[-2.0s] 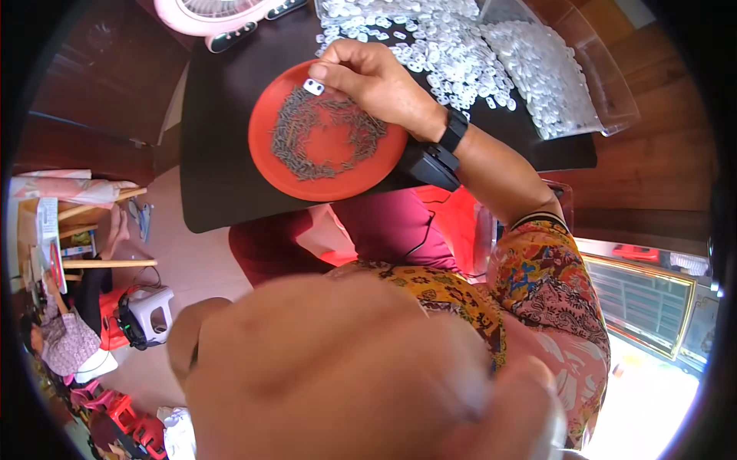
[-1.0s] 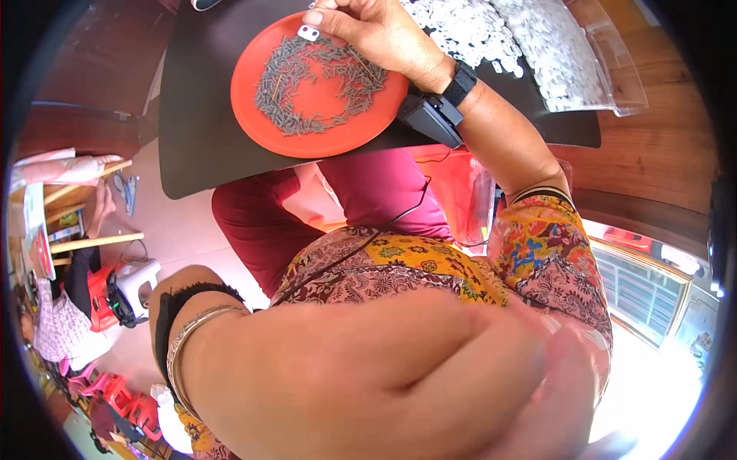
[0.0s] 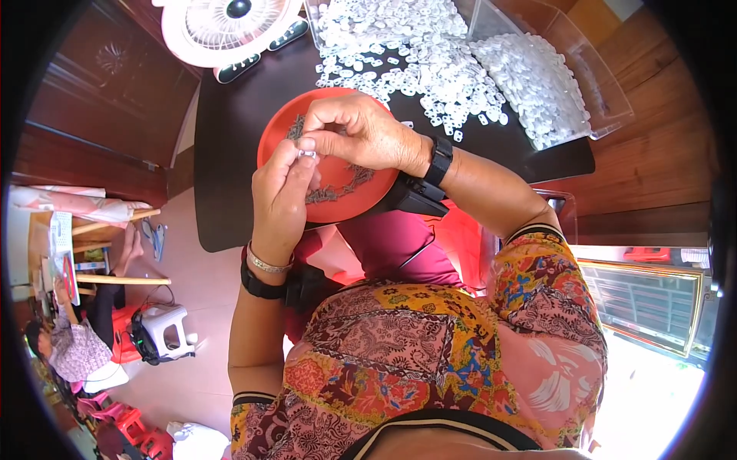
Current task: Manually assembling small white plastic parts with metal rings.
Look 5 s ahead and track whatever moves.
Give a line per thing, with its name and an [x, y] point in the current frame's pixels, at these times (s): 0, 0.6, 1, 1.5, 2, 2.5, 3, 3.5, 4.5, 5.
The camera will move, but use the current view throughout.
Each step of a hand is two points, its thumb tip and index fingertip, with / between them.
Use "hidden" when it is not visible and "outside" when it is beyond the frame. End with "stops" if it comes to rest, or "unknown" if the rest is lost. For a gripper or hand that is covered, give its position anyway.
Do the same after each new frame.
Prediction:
small white plastic two-hole piece: [306, 153] [268, 167] [252, 193] [300, 197] [361, 192] [308, 75] [305, 79] [314, 87] [323, 94] [323, 92]
left hand: [309, 156]/[312, 165] [270, 168]/[276, 181] [247, 195]/[260, 207] [295, 203]/[305, 214] [357, 196]/[362, 207] [300, 76]/[311, 90] [297, 79]/[308, 93] [308, 86]/[312, 102] [318, 91]/[326, 102] [320, 94]/[331, 103]
right hand: [304, 146]/[312, 146] [330, 80]/[338, 87] [373, 74]/[371, 67] [367, 74]/[366, 70] [332, 68]/[326, 67] [326, 72]/[314, 68] [322, 91]/[308, 75] [330, 63]/[322, 68] [329, 73]/[321, 72] [329, 83]/[318, 80]

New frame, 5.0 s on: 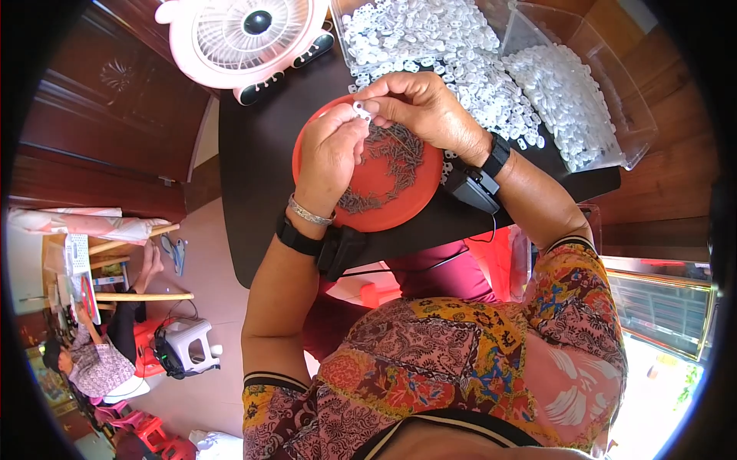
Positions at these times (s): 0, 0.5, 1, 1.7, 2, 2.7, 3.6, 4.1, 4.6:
left hand: [362, 120]/[373, 129] [353, 113]/[370, 119] [349, 111]/[369, 116] [348, 110]/[368, 114] [348, 116]/[362, 120] [345, 114]/[358, 124] [347, 118]/[357, 131] [350, 117]/[362, 131] [355, 114]/[372, 125]
right hand: [372, 107]/[359, 103] [365, 126]/[354, 103] [370, 132]/[352, 105] [368, 135]/[351, 104] [368, 132]/[351, 99] [362, 124]/[350, 103] [365, 129]/[347, 109] [364, 136]/[353, 114] [370, 136]/[359, 117]

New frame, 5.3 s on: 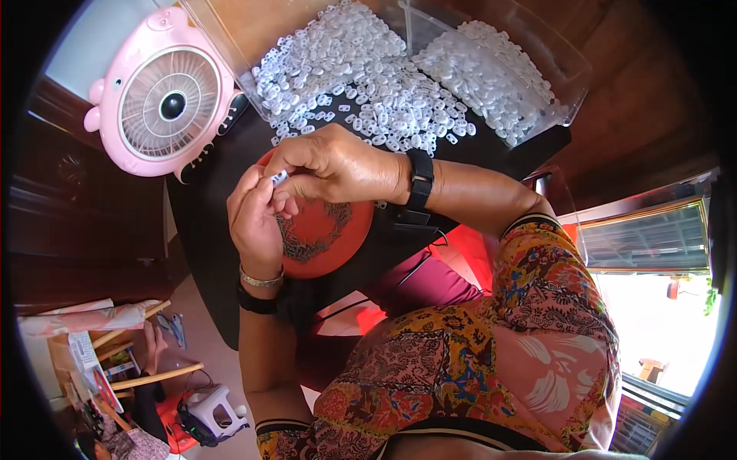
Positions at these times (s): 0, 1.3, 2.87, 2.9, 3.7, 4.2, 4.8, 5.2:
small white plastic two-hole piece: hidden hidden [274, 175] [275, 174] [255, 174] [301, 168] [310, 174] [295, 180]
small gray metal pin: hidden hidden hidden hidden hidden [313, 169] [313, 162] [296, 171]
left hand: [261, 176]/[281, 184] [250, 164]/[263, 172] [274, 173]/[284, 186] [274, 172]/[285, 185] [249, 173]/[260, 185] [296, 169]/[305, 180] [308, 177]/[312, 189] [294, 184]/[300, 196]
right hand: [280, 198]/[282, 189] [332, 113]/[329, 104] [286, 175]/[269, 170] [286, 175]/[272, 169] [310, 186]/[304, 179] [324, 172]/[322, 165] [318, 160]/[313, 161] [304, 165]/[307, 167]

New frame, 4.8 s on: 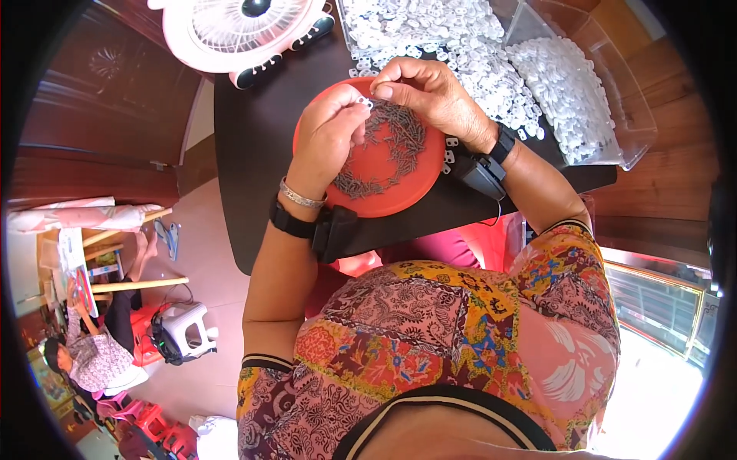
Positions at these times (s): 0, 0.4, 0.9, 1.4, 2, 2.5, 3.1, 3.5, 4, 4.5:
small white plastic two-hole piece: [366, 103] [350, 104] [345, 105] [347, 106] [351, 103] [352, 107] [344, 104] [314, 90] [325, 93] [325, 94]
small gray metal pin: [372, 93] [352, 97] [349, 99] [348, 101] [355, 98] [354, 100] [346, 100] [316, 84] [328, 88] [329, 89]
left hand: [363, 105]/[363, 118] [347, 107]/[349, 121] [343, 107]/[346, 120] [345, 108]/[347, 121] [349, 107]/[352, 118] [350, 111]/[352, 121] [340, 104]/[342, 116] [311, 91]/[315, 108] [321, 94]/[326, 108] [323, 95]/[328, 108]
right hand: [379, 92]/[372, 93] [362, 93]/[364, 97] [355, 90]/[355, 101] [353, 96]/[358, 101] [360, 93]/[366, 99] [357, 95]/[365, 101] [351, 97]/[356, 98] [407, 59]/[407, 53] [394, 75]/[386, 69] [405, 73]/[402, 66]

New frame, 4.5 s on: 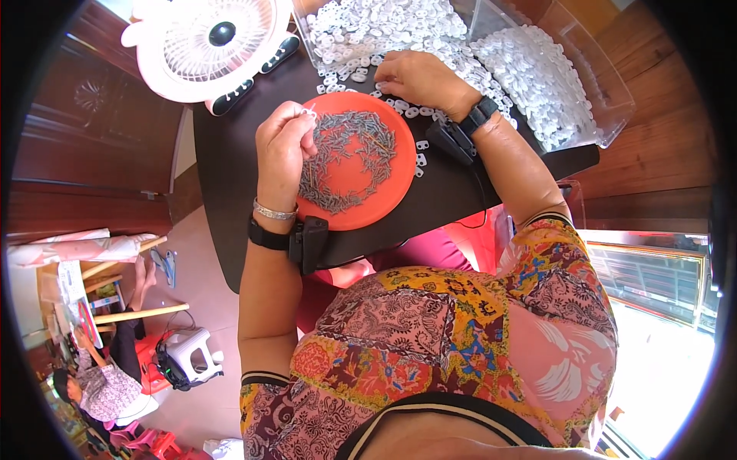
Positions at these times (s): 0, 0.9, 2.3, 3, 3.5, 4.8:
small white plastic two-hole piece: [310, 114] [329, 121] [330, 124] [338, 123] hidden hidden
small gray metal pin: [313, 108] [331, 114] hidden hidden hidden hidden
small white plastic two-hole piece: [377, 93] [339, 105] [331, 119] [338, 121] hidden hidden
left hand: [308, 115]/[313, 127] [325, 123]/[328, 138] [320, 119]/[337, 129] [320, 121]/[342, 134] [302, 117]/[323, 128] [304, 110]/[320, 122]
right hand: [385, 83]/[382, 77] [346, 98]/[335, 96] [337, 138]/[325, 115] [335, 139]/[330, 121] [424, 18]/[426, 4] [376, 91]/[374, 83]

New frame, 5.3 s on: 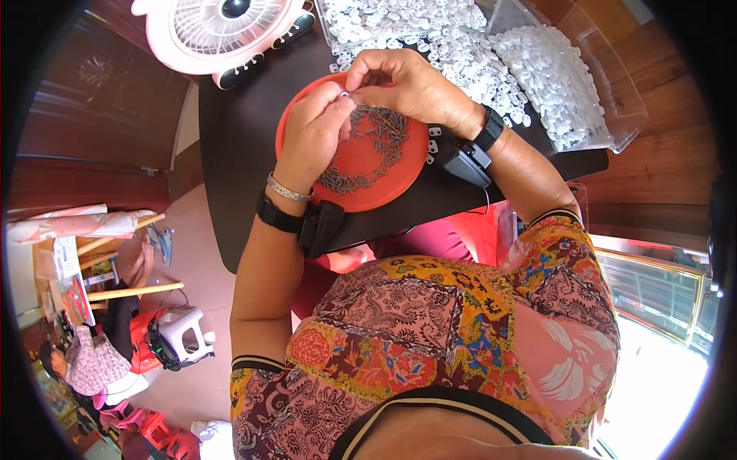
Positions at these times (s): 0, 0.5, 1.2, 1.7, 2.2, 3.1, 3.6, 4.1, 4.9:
small white plastic two-hole piece: [344, 95] [317, 85] [336, 92] [349, 97] [350, 98] [334, 95] [333, 89] [337, 91] [351, 97]
small gray metal pin: hidden hidden [348, 77] [351, 89] [350, 94] [336, 88] [335, 82] [340, 83] [354, 90]
left hand: [349, 99]/[351, 111] [312, 88]/[319, 104] [333, 94]/[336, 110] [346, 98]/[350, 115] [347, 102]/[354, 113] [335, 97]/[340, 112] [331, 92]/[335, 107] [333, 92]/[339, 109] [345, 98]/[354, 114]
right hand: [356, 98]/[352, 91] [360, 125]/[351, 112] [350, 82]/[357, 90] [348, 76]/[353, 90] [345, 84]/[351, 96] [390, 40]/[390, 40] [427, 44]/[422, 42] [421, 45]/[418, 44] [376, 69]/[363, 63]

